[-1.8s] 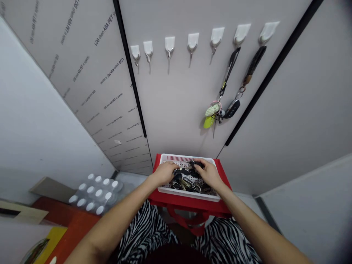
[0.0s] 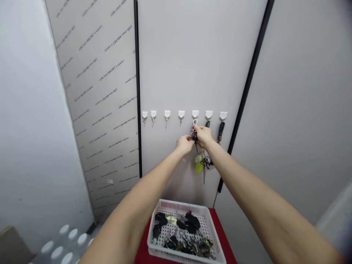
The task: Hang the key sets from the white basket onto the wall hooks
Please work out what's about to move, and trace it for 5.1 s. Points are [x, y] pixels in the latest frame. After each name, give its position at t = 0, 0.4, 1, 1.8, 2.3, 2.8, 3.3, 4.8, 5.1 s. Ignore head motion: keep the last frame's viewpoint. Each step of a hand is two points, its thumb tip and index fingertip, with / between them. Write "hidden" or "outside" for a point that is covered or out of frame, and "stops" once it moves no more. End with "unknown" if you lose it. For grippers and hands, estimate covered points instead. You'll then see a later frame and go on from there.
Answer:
key bunch with metal clip and ring: hidden hidden hidden [182, 223] [185, 212] [181, 178] [180, 137] [177, 140] [177, 140]
left hand: [194, 142]/[193, 139] [186, 157]/[187, 153] [169, 245]/[174, 234] [167, 224]/[172, 220] [184, 215]/[188, 219] [179, 173]/[183, 177] [180, 133]/[183, 136] [176, 220]/[177, 223] [170, 207]/[171, 210]
right hand: [193, 124]/[192, 129] [194, 138]/[193, 135] [185, 244]/[180, 234] [187, 228]/[182, 222] [184, 204]/[182, 199] [182, 165]/[185, 161] [181, 126]/[182, 124] [191, 215]/[188, 213] [190, 220]/[185, 215]

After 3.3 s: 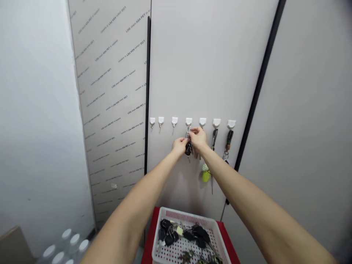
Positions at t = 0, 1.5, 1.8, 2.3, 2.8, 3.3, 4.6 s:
left hand: [188, 140]/[190, 143] [182, 233]/[183, 235] [176, 217]/[177, 220] [173, 220]/[175, 215] [170, 233]/[173, 236] [181, 221]/[182, 224] [169, 133]/[171, 134]
right hand: [189, 133]/[189, 131] [198, 228]/[195, 225] [197, 233]/[192, 227] [193, 243]/[191, 245] [201, 223]/[198, 223] [198, 235]/[193, 232] [175, 127]/[174, 128]

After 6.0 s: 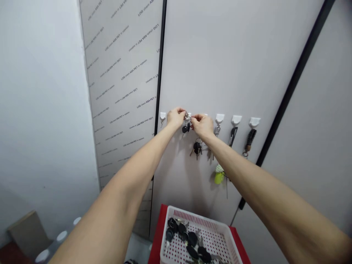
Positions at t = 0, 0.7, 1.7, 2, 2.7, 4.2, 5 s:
black keys with short metal chain: [186, 125] [189, 129] [184, 136] stops
small black key bunch on ring: hidden hidden hidden hidden [188, 220] [171, 132] [170, 131]
left hand: [184, 113]/[186, 114] [182, 121]/[183, 121] [173, 215]/[177, 215] [172, 224]/[175, 227] [188, 213]/[192, 212] [167, 129]/[168, 127] [163, 148]/[166, 145]
right hand: [192, 119]/[189, 119] [193, 121]/[190, 121] [186, 233]/[183, 227] [195, 234]/[190, 234] [193, 211]/[191, 211] [171, 125]/[169, 126] [179, 148]/[176, 145]

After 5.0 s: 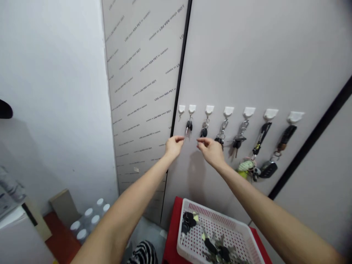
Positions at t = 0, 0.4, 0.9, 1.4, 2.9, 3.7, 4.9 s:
car key fob with black and brown strap: [279, 150] [279, 150] [279, 150] [279, 150] [279, 150] [279, 150] [319, 131]
lanyard key set with green tags: [252, 158] [252, 158] [252, 158] [252, 158] [252, 158] [252, 158] [266, 150]
black-headed keys on small ring: hidden hidden [195, 218] [195, 207] [178, 125] stops
left hand: [182, 141]/[184, 138] [186, 203]/[190, 200] [187, 208]/[192, 206] [192, 200]/[195, 199] unknown
right hand: [200, 142]/[196, 139] [196, 219]/[190, 213] [198, 214]/[197, 219] [198, 198]/[195, 200] [185, 129]/[182, 129] [272, 174]/[285, 150] [340, 116]/[330, 119]

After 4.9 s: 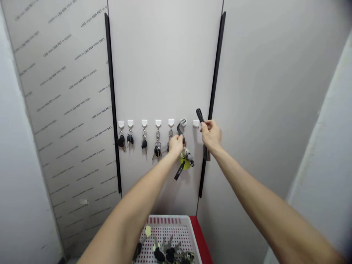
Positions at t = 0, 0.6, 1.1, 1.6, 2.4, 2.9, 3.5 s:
car key fob with black and brown strap: [205, 133] [173, 219] [177, 238] [177, 238] [177, 238] hidden hidden
lanyard key set with green tags: [184, 150] [161, 242] [156, 223] stops
key bunch with metal clip and ring: [158, 147] [158, 147] [160, 144] [159, 132] hidden hidden hidden
small black key bunch on ring: [130, 139] [130, 139] [130, 139] [130, 139] [130, 139] [130, 137] [124, 130]
black-headed keys on small ring: [121, 142] [121, 142] [121, 142] [121, 142] [121, 142] [123, 138] [119, 126]
left hand: [182, 135]/[186, 140] [166, 211]/[171, 217] [163, 149]/[159, 148] [161, 130]/[162, 130] [138, 192]/[141, 187] [129, 143]/[118, 139] [118, 131]/[114, 129]
right hand: [203, 124]/[202, 126] [169, 213]/[170, 219] [165, 144]/[167, 144] [169, 131]/[169, 133] [153, 196]/[152, 199] [138, 139]/[138, 140] [125, 128]/[125, 127]

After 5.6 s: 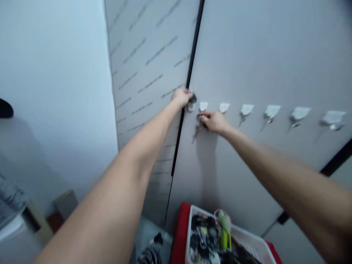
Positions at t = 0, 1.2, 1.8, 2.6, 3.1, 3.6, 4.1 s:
small black key bunch on ring: [200, 125] [193, 126] hidden hidden hidden hidden hidden
left hand: [193, 95]/[191, 96] [189, 94]/[191, 95] [225, 238]/[224, 231] [252, 158]/[260, 191] [269, 157]/[276, 192] [240, 187]/[238, 199] [222, 216]/[222, 213]
right hand: [202, 118]/[197, 116] [193, 119]/[190, 112] [241, 240]/[231, 236] [323, 176]/[316, 209] [347, 174]/[338, 211] [275, 199]/[275, 223] [226, 240]/[224, 228]

